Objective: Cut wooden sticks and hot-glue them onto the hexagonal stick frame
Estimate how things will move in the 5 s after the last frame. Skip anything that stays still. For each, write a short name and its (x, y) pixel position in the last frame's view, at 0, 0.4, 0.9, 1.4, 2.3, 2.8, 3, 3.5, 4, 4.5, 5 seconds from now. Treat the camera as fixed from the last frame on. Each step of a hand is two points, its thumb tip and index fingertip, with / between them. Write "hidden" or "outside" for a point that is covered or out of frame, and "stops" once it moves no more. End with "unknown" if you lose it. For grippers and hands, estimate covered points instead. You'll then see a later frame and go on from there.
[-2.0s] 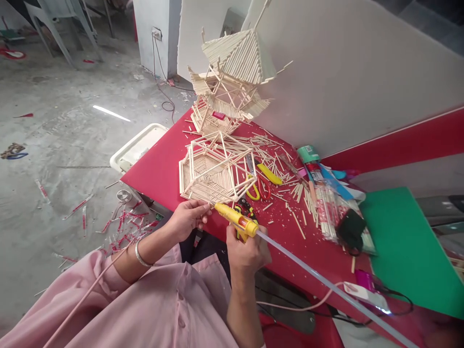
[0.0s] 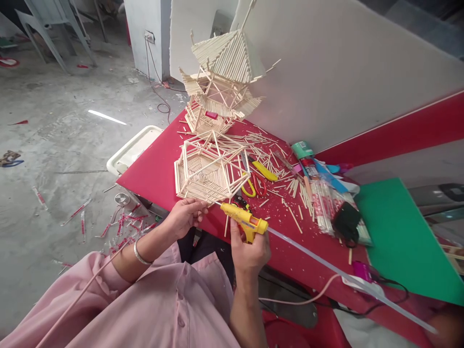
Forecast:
yellow hot glue gun: (247, 221) (288, 232) (292, 232) stops
right hand: (233, 219)/(246, 224) (281, 236)/(277, 245) (294, 236)/(299, 240) (208, 211)/(207, 204) (208, 209)/(206, 203) stops

